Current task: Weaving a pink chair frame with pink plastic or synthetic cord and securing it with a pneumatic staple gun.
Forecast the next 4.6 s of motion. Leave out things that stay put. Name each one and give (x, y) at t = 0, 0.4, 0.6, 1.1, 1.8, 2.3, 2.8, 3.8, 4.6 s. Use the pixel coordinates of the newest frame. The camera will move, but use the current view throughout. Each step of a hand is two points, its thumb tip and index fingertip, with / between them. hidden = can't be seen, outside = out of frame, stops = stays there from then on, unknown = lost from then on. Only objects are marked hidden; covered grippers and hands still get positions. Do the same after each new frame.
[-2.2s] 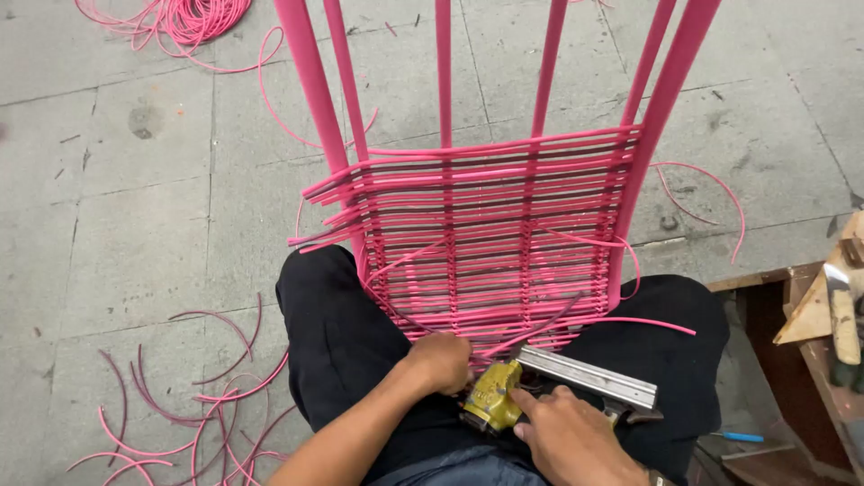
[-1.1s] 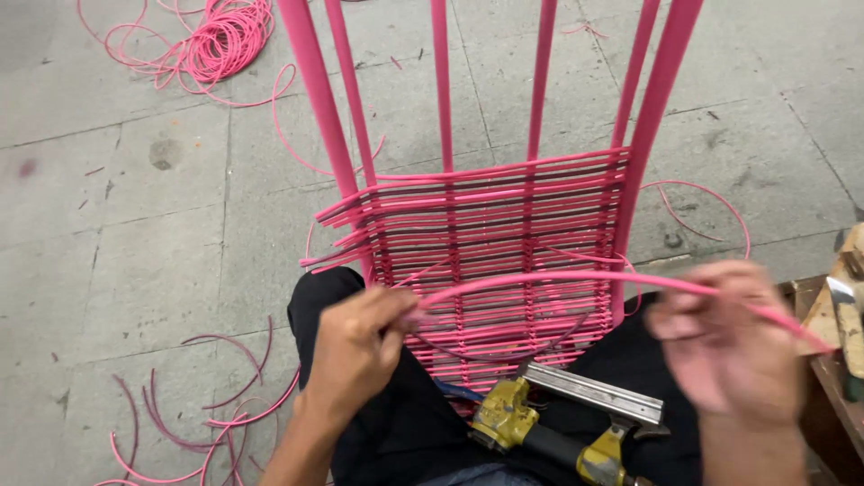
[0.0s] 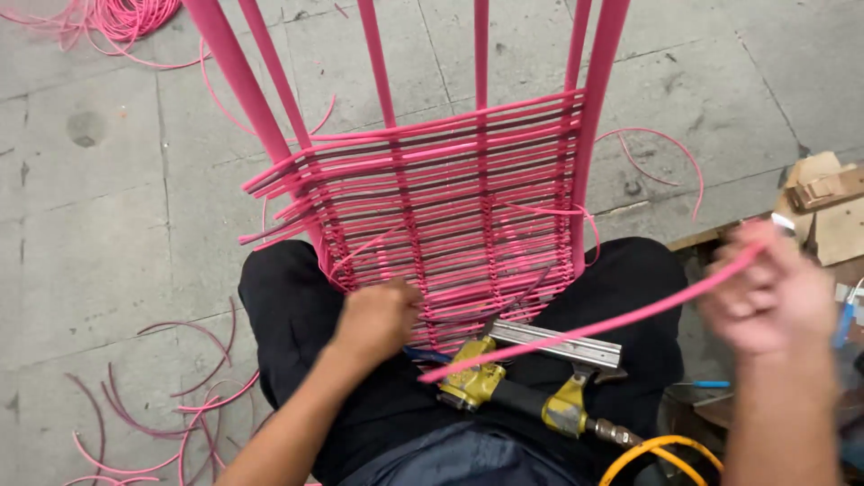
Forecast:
cut length of pink cord: (607, 325) (528, 315) (552, 340) (543, 321) (542, 256) stops
long purple cord piece: (466, 328) (466, 328) (489, 333) hidden (635, 280) (508, 65) outside outside outside
short purple cord piece: hidden hidden hidden (356, 306) (455, 316) (547, 147) (547, 100) (543, 76) (545, 93)
left hand: (408, 305)/(418, 294) (424, 321)/(419, 313) (420, 317)/(416, 309) (333, 310)/(345, 286) (461, 296)/(481, 269) (436, 147)/(459, 85) (525, 109)/(536, 89) (516, 92)/(518, 84) (539, 104)/(545, 88)
right hand: (756, 235)/(765, 265) (675, 252)/(666, 267) (691, 249)/(686, 265) (664, 226)/(660, 242) (794, 225)/(678, 176) (621, 130)/(608, 130) (540, 121)/(530, 110) (578, 109)/(556, 103) (570, 96)/(551, 93)

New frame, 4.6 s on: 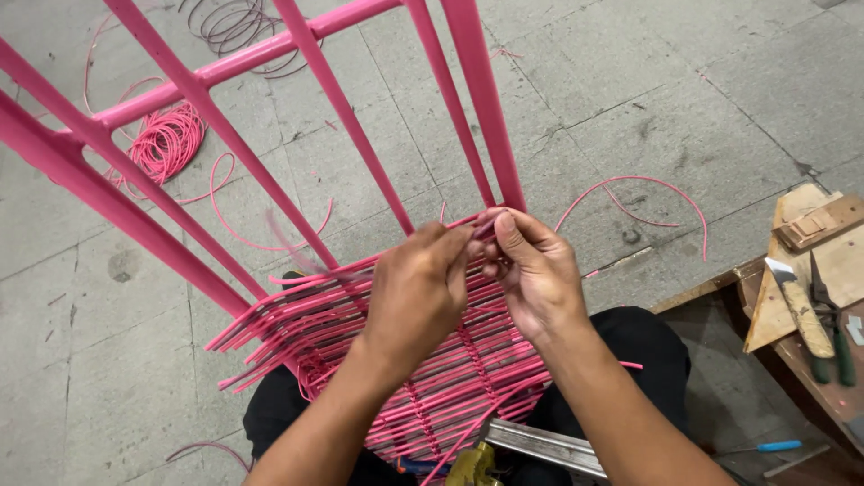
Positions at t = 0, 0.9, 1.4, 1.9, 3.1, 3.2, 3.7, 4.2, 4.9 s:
pink woven chair frame: (419, 283) (411, 271) (409, 273) (408, 273) (402, 272) (400, 273) (392, 275) (394, 285) (388, 278)
yellow pneumatic staple gun: (524, 462) (524, 462) (524, 462) (520, 476) (513, 480) (513, 479) (507, 482) (502, 483) (552, 464)
long purple cord piece: (371, 274) (365, 256) (359, 256) (359, 254) (352, 260) (353, 259) (356, 267) (360, 258) (341, 261)
left hand: (469, 248)/(474, 229) (470, 210)/(468, 216) (468, 212)/(465, 218) (463, 212)/(465, 219) (467, 211)/(461, 220) (464, 210)/(459, 219) (462, 216)/(461, 216) (463, 215)/(464, 214) (456, 209)/(455, 213)
right hand: (507, 221)/(491, 217) (496, 199)/(504, 181) (505, 214)/(509, 193) outside outside/(469, 449) outside/(469, 448) outside/(468, 453) outside/(460, 463) (708, 317)/(712, 301)

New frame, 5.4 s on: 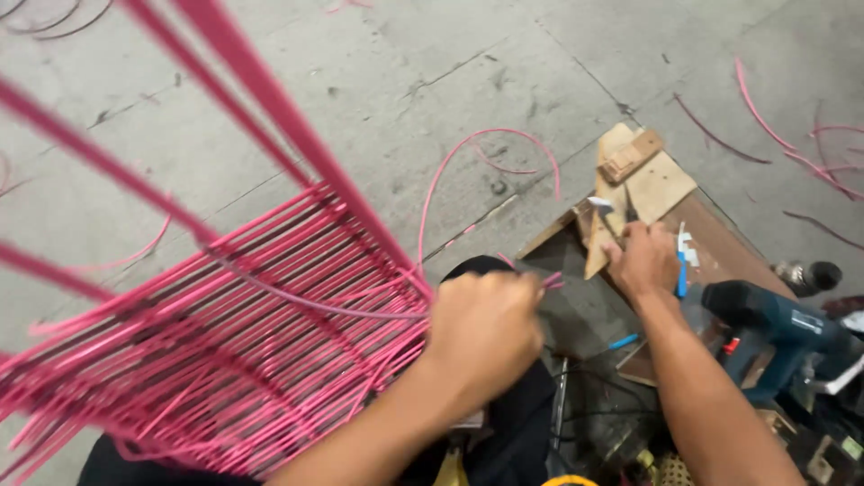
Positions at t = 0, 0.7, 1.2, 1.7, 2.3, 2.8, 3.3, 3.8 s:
long purple cord piece: (358, 313) (478, 259) (477, 258) (475, 259) (479, 258) stops
short purple cord piece: (547, 283) (576, 263) (573, 259) stops
wooden-handled knife: (614, 227) (637, 257) (611, 258) (609, 252) (617, 252) (611, 248) (606, 247) (600, 249)
left hand: (526, 307)/(527, 301) (568, 263)/(569, 259) (568, 260)/(568, 257) stops
right hand: (606, 244)/(628, 226) (611, 275)/(615, 270) (592, 288)/(600, 288) (598, 284)/(605, 286) (601, 282)/(607, 285) (602, 289)/(606, 287) (597, 291)/(601, 288) (591, 292)/(598, 292)

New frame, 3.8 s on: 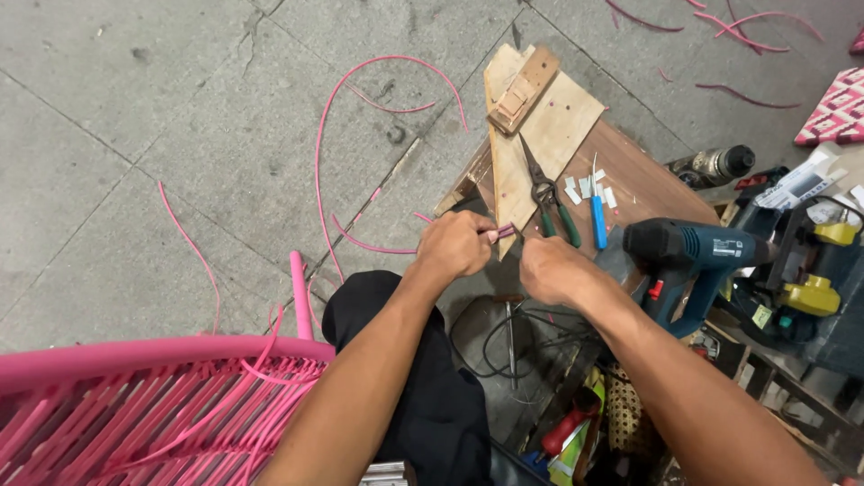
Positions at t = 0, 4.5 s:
wooden-handled knife: (525, 244) (617, 305)
right hand: (529, 264)/(536, 260) (670, 359)/(689, 336)

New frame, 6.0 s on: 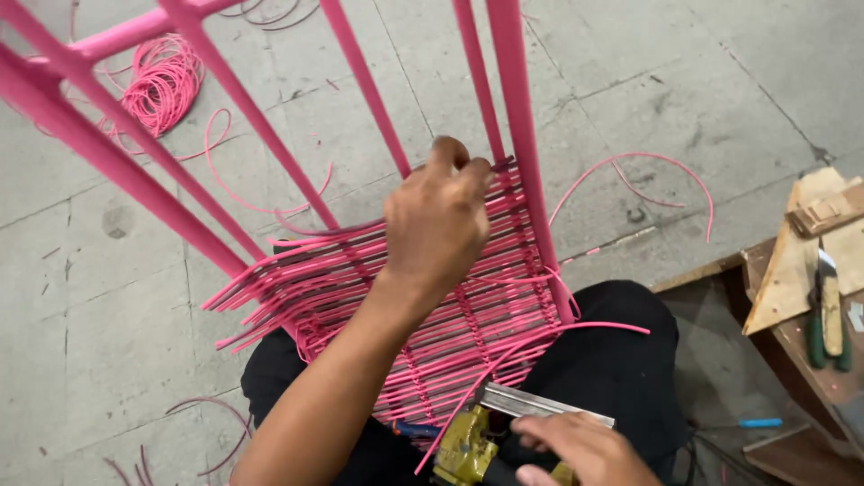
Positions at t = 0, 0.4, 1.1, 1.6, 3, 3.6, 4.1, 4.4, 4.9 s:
pink woven chair frame: (412, 250) (416, 250) (413, 247) (399, 248) (399, 252) (402, 272) (400, 268) (402, 277) (402, 277)
yellow pneumatic staple gun: (520, 443) (517, 443) (518, 439) (591, 283) (555, 260) (555, 471) (538, 450) (542, 462) (542, 462)
long purple cord piece: (375, 225) (365, 226) (366, 223) (363, 223) (357, 226) (370, 218) (342, 229) (344, 234) (390, 225)
short purple cord piece: hidden hidden hidden hidden hidden hidden (456, 223) (461, 232) (544, 321)
left hand: (484, 183)/(488, 175) (465, 192)/(479, 183) (470, 191)/(478, 186) (467, 191)/(474, 190) (460, 192)/(468, 186) (488, 181)/(472, 164) (459, 225)/(453, 193) (457, 234)/(458, 193) (521, 367)/(528, 327)
right hand: (525, 472)/(526, 427) outside/(501, 428) outside/(496, 407) (544, 344)/(551, 322) (517, 306)/(522, 281) outside/(507, 436) (517, 458)/(515, 433) (485, 235)/(482, 221) (560, 316)/(552, 313)

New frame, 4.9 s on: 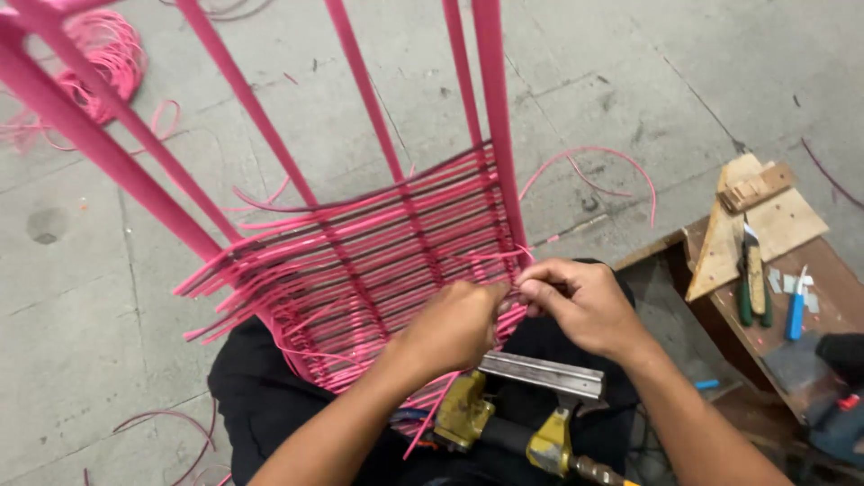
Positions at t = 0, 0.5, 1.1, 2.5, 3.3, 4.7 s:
long purple cord piece: (365, 198) (365, 198) (365, 198) (351, 237) (329, 238) (329, 238)
short purple cord piece: (513, 292) (434, 290) (322, 288) (344, 278) (417, 278) (399, 186)
left hand: (493, 334)/(499, 297) (494, 317)/(488, 320) (331, 292)/(334, 280) (307, 272)/(306, 268) (385, 309)/(388, 292) (381, 189)/(385, 180)
right hand: (528, 286)/(521, 285) (570, 313)/(569, 300) (568, 317)/(568, 289) (401, 203)/(397, 192) (440, 298)/(433, 283) (427, 190)/(411, 186)

